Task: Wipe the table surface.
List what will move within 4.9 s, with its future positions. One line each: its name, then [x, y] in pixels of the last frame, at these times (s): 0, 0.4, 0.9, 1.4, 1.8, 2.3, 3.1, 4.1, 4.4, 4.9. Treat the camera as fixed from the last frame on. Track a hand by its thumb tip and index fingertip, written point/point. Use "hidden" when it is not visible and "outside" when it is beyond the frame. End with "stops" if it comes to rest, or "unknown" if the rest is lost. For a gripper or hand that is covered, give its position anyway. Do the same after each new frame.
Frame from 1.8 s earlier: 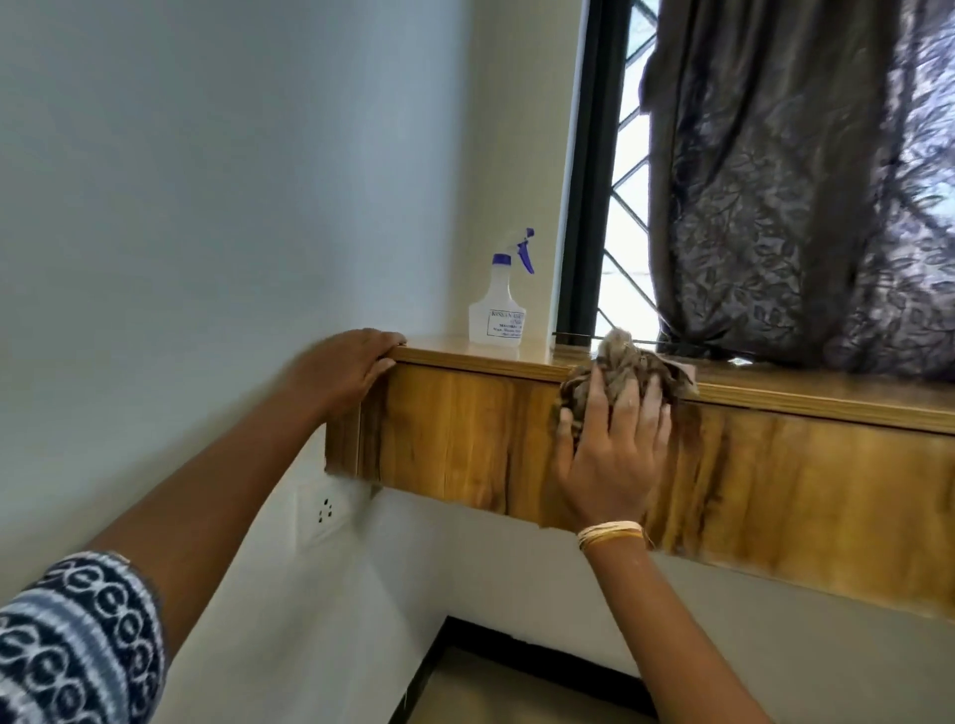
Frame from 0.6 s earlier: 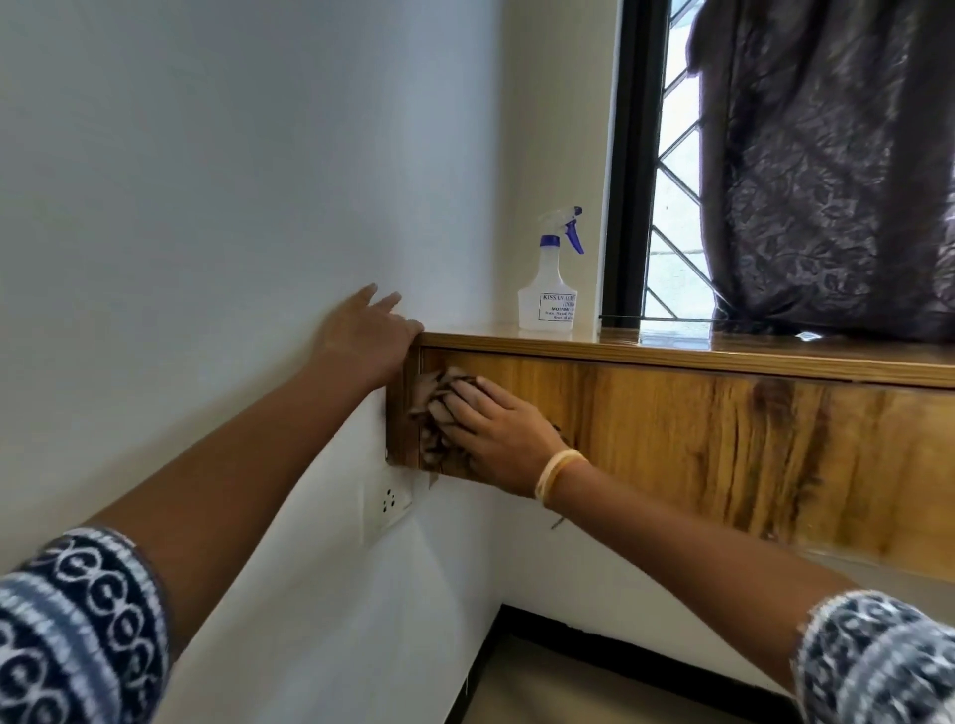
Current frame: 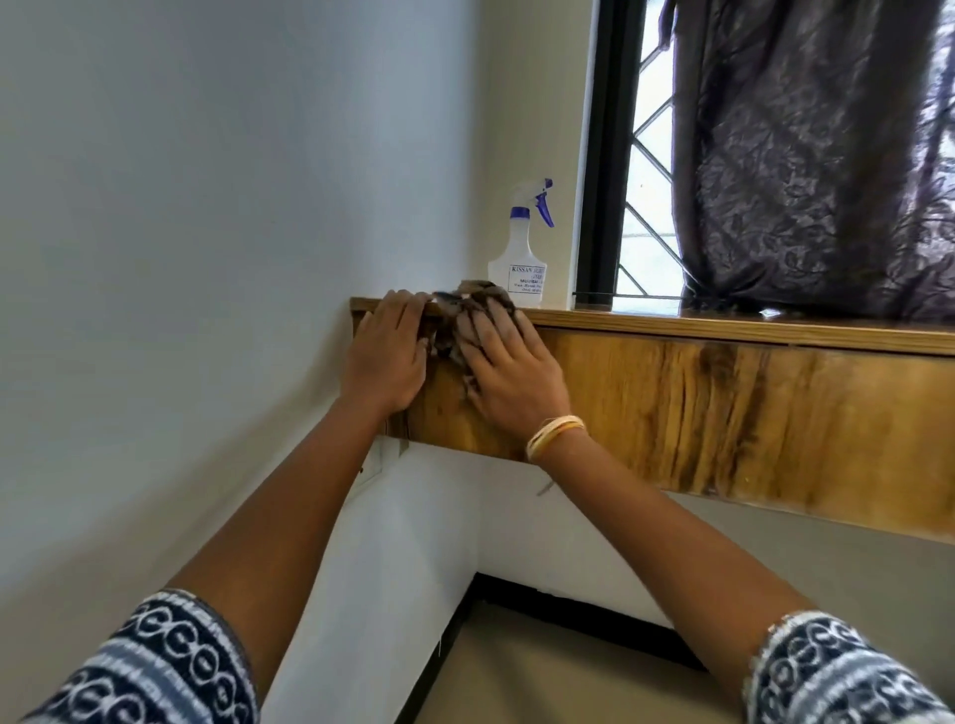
brown checkered cloth: [466, 316] [618, 321] [849, 369] [668, 405] [898, 380] outside outside [885, 364] [881, 363] outside
left hand: [426, 340]/[422, 300] [519, 366]/[512, 301] [572, 370]/[549, 304] [593, 383]/[590, 309] [642, 381]/[625, 299] [748, 403]/[715, 304] [739, 432]/[726, 312] [741, 420]/[725, 315] [742, 418]/[729, 317] [916, 407]/[951, 320]
right hand: [485, 377]/[491, 323] [567, 375]/[589, 319] [798, 400]/[849, 351] [693, 455]/[691, 392] [805, 408]/[915, 348] outside outside [845, 402]/[873, 347] [829, 394]/[870, 338] outside

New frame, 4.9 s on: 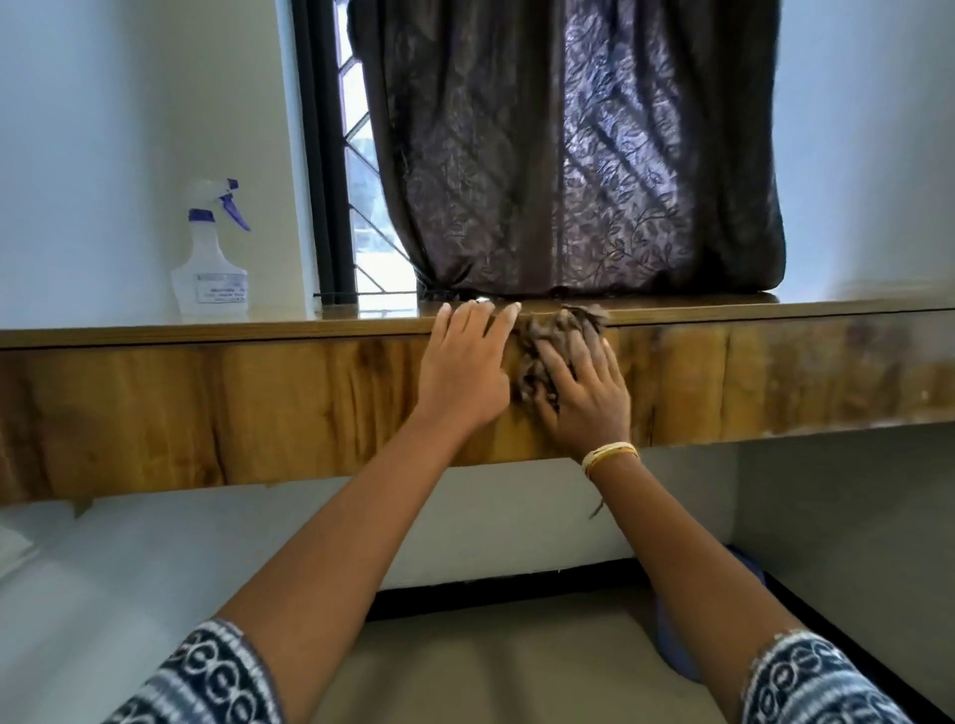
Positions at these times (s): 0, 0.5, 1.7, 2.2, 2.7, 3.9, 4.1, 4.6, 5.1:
brown checkered cloth: [555, 343] [729, 342] [850, 349] [875, 350] [816, 365] outside [943, 321] outside outside
left hand: [506, 367]/[513, 303] [564, 352]/[572, 299] [755, 303]/[762, 288] [815, 296]/[816, 285] [833, 296]/[841, 284] [880, 295]/[870, 289] [871, 301]/[870, 290] [865, 307]/[873, 299] [893, 306]/[900, 295]
right hand: [542, 377]/[548, 336] [679, 358]/[711, 317] [832, 366]/[857, 334] [853, 371]/[876, 333] [814, 393]/[821, 353] outside [904, 350]/[922, 311] outside outside

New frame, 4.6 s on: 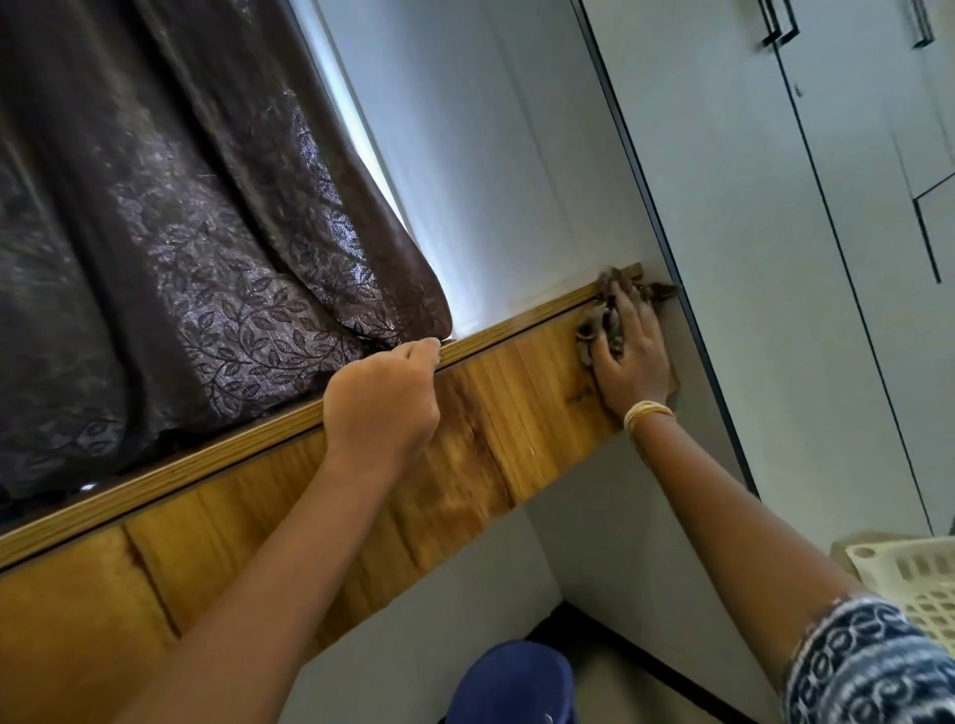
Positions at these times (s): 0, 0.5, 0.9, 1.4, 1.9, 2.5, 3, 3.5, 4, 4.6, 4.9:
brown checkered cloth: [612, 311] [622, 305] [579, 409] [646, 377] [541, 315] [629, 321] [640, 363] [523, 310] outside outside outside
left hand: [408, 376]/[418, 360] [442, 361]/[449, 343] [447, 357]/[451, 348] [447, 355]/[453, 339] [451, 354]/[458, 336] [448, 358]/[460, 334] [452, 355]/[463, 335] [296, 426]/[327, 383] outside outside outside
right hand: [596, 327]/[616, 286] [608, 327]/[629, 286] [541, 432]/[569, 382] [636, 388]/[660, 353] [539, 346]/[538, 296] [619, 326]/[648, 316] [622, 367]/[658, 355] [519, 323]/[533, 284] [85, 552]/[97, 478] outside outside

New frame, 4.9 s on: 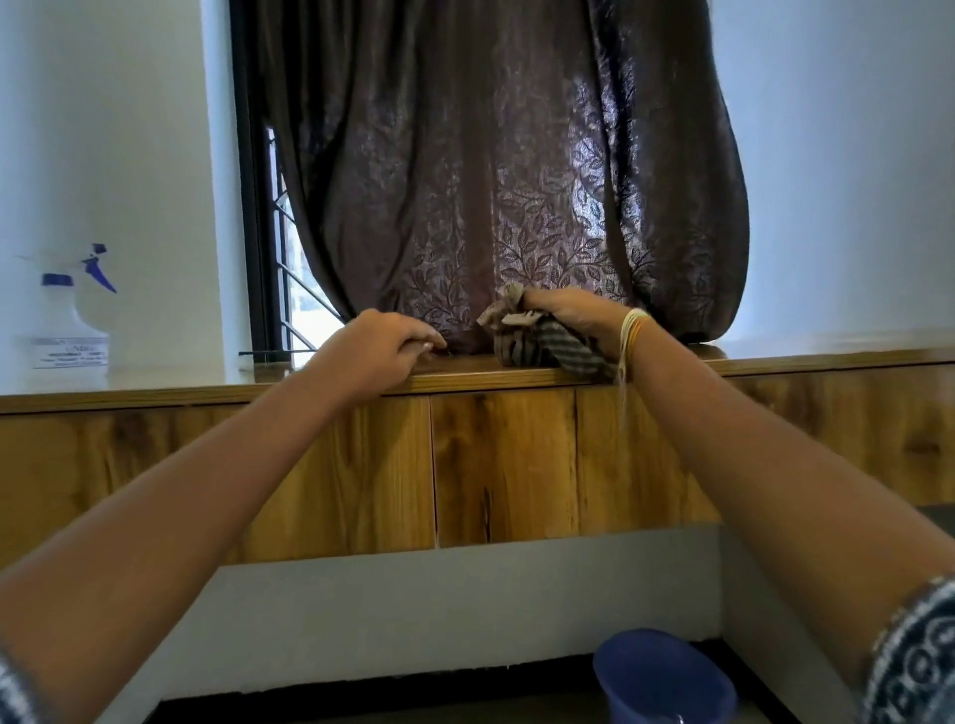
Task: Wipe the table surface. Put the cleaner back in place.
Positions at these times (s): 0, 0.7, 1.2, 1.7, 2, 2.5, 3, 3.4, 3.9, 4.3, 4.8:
brown checkered cloth: [537, 334] [471, 253] [354, 151] [168, 221] [80, 265] outside outside outside outside stops
white spray bottle with blue trigger: [66, 328] [66, 328] [66, 328] [66, 328] [66, 328] [66, 328] [60, 329] [85, 312] [218, 278] [455, 247] [878, 250]
left hand: [425, 338]/[443, 335] [440, 225]/[461, 255] [323, 55]/[367, 103] [146, 152]/[197, 196] [40, 182]/[91, 244] outside outside [18, 330]/outside [163, 327]/[192, 299] [423, 326]/[413, 278] [912, 357]/[765, 290]
right hand: [507, 299]/[506, 328] [484, 237]/[448, 240] [354, 109]/[327, 146] [168, 160]/[170, 170] [91, 205]/[85, 203] [75, 277]/[75, 280] [41, 302]/[76, 316] [72, 285]/[95, 299] [195, 235]/[230, 260] [424, 192]/[459, 223] [811, 185]/[898, 190]

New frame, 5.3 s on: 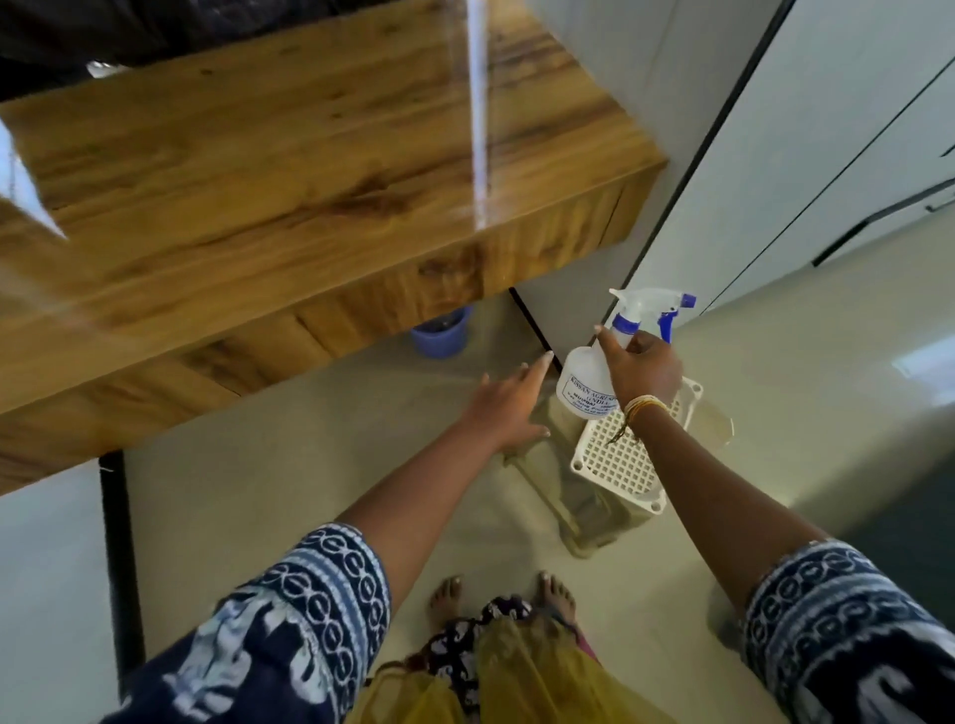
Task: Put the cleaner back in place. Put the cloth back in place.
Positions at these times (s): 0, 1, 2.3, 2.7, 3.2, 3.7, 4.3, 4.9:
brown checkered cloth: outside outside outside outside outside outside outside [178, 557]
white spray bottle with blue trigger: [600, 367] [641, 373] hidden hidden hidden hidden hidden [640, 373]
left hand: [547, 436]/[547, 350] [586, 423]/[569, 369] outside outside outside outside outside [139, 566]/[134, 553]
right hand: [603, 324]/[609, 345] [630, 368]/[654, 371] outside outside outside outside outside [178, 529]/[177, 539]

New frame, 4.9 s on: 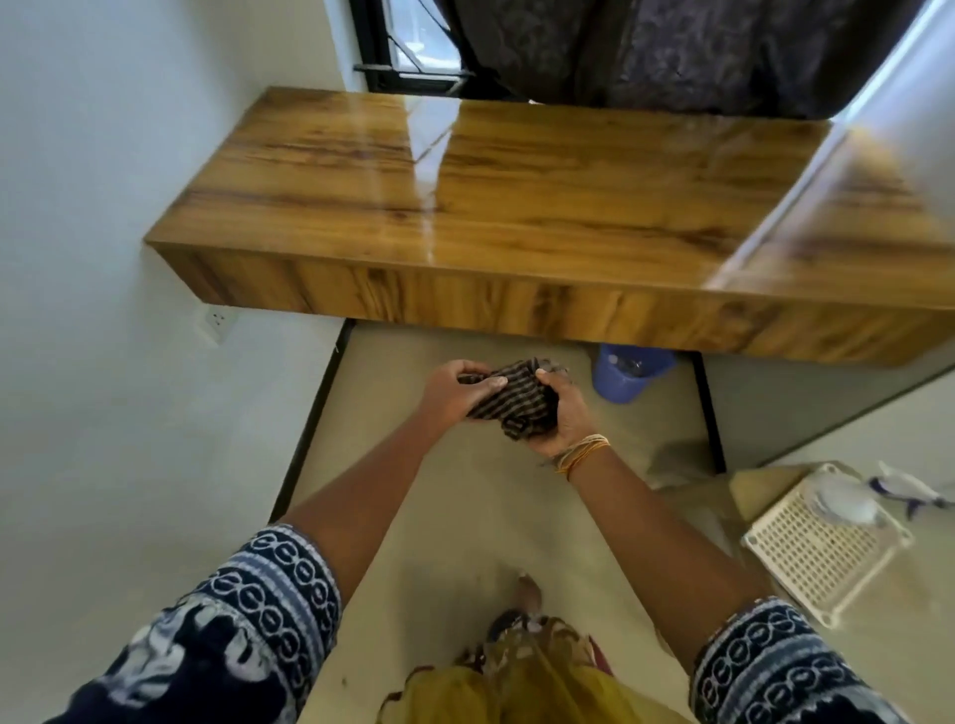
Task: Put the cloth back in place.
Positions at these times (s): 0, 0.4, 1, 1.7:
brown checkered cloth: [516, 397] [684, 476] [822, 527] [795, 543]
left hand: [511, 385]/[496, 380] [678, 458]/[649, 444] [809, 511]/[784, 490] [780, 531]/[767, 497]
right hand: [538, 378]/[521, 386] [723, 470]/[700, 467] [849, 530]/[830, 523] [815, 555]/[816, 563]

